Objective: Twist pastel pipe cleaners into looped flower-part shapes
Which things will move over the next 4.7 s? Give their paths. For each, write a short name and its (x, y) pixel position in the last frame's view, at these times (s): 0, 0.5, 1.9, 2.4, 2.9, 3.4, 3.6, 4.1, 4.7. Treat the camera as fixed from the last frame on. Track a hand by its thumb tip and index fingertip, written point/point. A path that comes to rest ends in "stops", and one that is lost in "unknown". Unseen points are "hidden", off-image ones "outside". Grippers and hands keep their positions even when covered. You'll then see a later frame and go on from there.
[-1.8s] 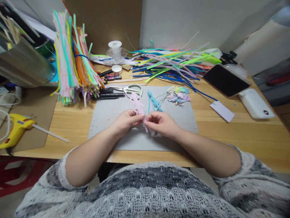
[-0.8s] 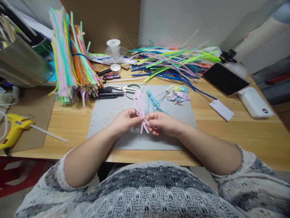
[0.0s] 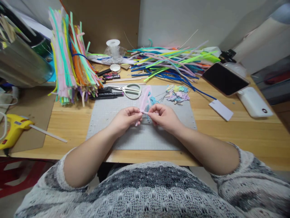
pink looped pipe cleaner piece: (144, 104) (150, 104) (156, 103) (155, 105) (154, 105) (156, 98) (152, 100) (148, 103) (149, 104)
left hand: (145, 115)/(141, 114) (144, 114)/(139, 116) (144, 113)/(141, 115) (143, 117)/(142, 120) (145, 120)/(146, 114) (146, 122)/(148, 110) (145, 117)/(145, 108) (148, 117)/(146, 114) (147, 113)/(146, 114)
right hand: (147, 113)/(149, 115) (148, 118)/(146, 119) (145, 118)/(148, 121) (145, 116)/(148, 119) (146, 113)/(149, 115) (149, 109)/(150, 111) (147, 110)/(148, 112) (144, 115)/(148, 115) (145, 114)/(147, 114)

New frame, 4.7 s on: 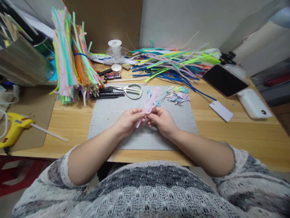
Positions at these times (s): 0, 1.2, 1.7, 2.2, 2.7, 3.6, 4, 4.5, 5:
pink looped pipe cleaner piece: (150, 104) (148, 105) (143, 102) (146, 103) (147, 104) (143, 105) (147, 103) (143, 106) (138, 108)
left hand: (148, 113)/(147, 114) (148, 115)/(144, 116) (146, 113)/(142, 115) (147, 114)/(144, 115) (145, 116)/(146, 119) (147, 112)/(142, 116) (144, 110)/(145, 112) (147, 114)/(144, 113) (137, 102)/(135, 102)
right hand: (146, 114)/(148, 114) (145, 117)/(147, 120) (150, 112)/(148, 114) (145, 114)/(144, 114) (147, 112)/(145, 117) (144, 114)/(142, 121) (149, 112)/(149, 119) (147, 116)/(148, 123) (143, 116)/(146, 121)

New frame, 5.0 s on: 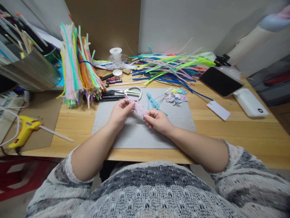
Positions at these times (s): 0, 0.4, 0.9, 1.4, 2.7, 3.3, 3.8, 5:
pink looped pipe cleaner piece: (138, 109) (137, 110) (135, 118) (126, 124) (131, 120) (143, 132) (146, 135) (145, 138)
white-handled scissors: (128, 93) (128, 93) (128, 93) (128, 93) (167, 122) (162, 139) (168, 140) (170, 137)
left hand: (137, 104)/(135, 103) (132, 105)/(130, 105) (131, 119)/(129, 119) (133, 118)/(133, 119) (138, 114)/(136, 117) (152, 124)/(148, 127) (158, 126)/(153, 130) (157, 125)/(154, 128)
right hand: (142, 116)/(146, 121) (142, 117)/(144, 122) (144, 120)/(150, 125) (131, 120)/(138, 122) (165, 135)/(156, 126) (156, 147)/(161, 144) (159, 147)/(164, 145) (160, 142)/(166, 147)

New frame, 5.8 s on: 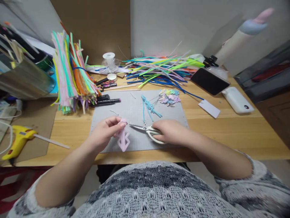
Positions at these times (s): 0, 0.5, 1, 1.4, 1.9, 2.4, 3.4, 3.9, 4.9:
pink looped pipe cleaner piece: (123, 136) (148, 105) (150, 109) (148, 111) (143, 113) (143, 114) (146, 122) (144, 122) (144, 107)
left hand: (126, 125)/(124, 126) (141, 112)/(138, 112) (148, 119)/(146, 121) (141, 116)/(139, 119) (136, 112)/(136, 116) (138, 113)/(137, 117) (143, 119)/(140, 122) (141, 116)/(139, 120) (147, 118)/(141, 119)
right hand: (153, 137)/(155, 134) (145, 112)/(145, 113) (146, 112)/(148, 114) (154, 106)/(156, 108) (148, 114)/(150, 116) (147, 115)/(149, 118) (145, 119)/(148, 122) (146, 124)/(142, 116) (146, 115)/(147, 115)

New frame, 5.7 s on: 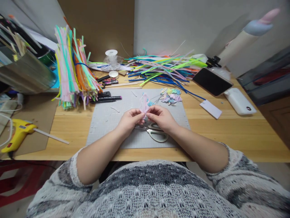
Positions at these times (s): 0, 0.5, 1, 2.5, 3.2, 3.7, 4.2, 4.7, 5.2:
pink looped pipe cleaner piece: (145, 104) (143, 104) (143, 105) (140, 106) (135, 103) (131, 101) (130, 100) (128, 98) (128, 98)
light blue looped pipe cleaner piece: (150, 103) (150, 103) (150, 103) (150, 103) (150, 103) (150, 103) (149, 101) (149, 103) (141, 105)
left hand: (147, 114)/(143, 115) (147, 113)/(142, 115) (147, 114)/(143, 115) (146, 113)/(142, 115) (139, 108)/(133, 103) (134, 102)/(131, 93) (143, 111)/(132, 97) (140, 104)/(135, 91) (141, 101)/(144, 98)
right hand: (145, 114)/(147, 114) (145, 114)/(146, 112) (145, 114)/(147, 113) (145, 117)/(143, 115) (147, 114)/(145, 108) (152, 108)/(149, 106) (152, 106)/(150, 104) (153, 109)/(152, 106) (148, 117)/(146, 117)

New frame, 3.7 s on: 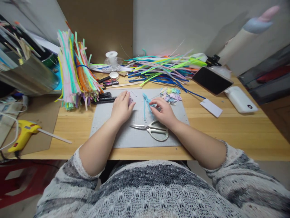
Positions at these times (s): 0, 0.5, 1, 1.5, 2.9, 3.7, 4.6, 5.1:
light blue looped pipe cleaner piece: (148, 102) (147, 100) (148, 102) (139, 103) (145, 108) (143, 112) (143, 111) (142, 109)
left hand: (133, 102)/(131, 93) (143, 111)/(132, 97) (140, 103)/(135, 92) (140, 101)/(144, 98) (143, 106)/(141, 106) (144, 107)/(141, 105) (149, 114)/(148, 112) (146, 112)/(144, 110)
right hand: (152, 107)/(149, 105) (152, 106)/(149, 104) (153, 109)/(152, 106) (148, 116)/(146, 117) (148, 112)/(151, 111) (146, 117)/(146, 113) (146, 115)/(146, 114) (146, 113)/(147, 113)

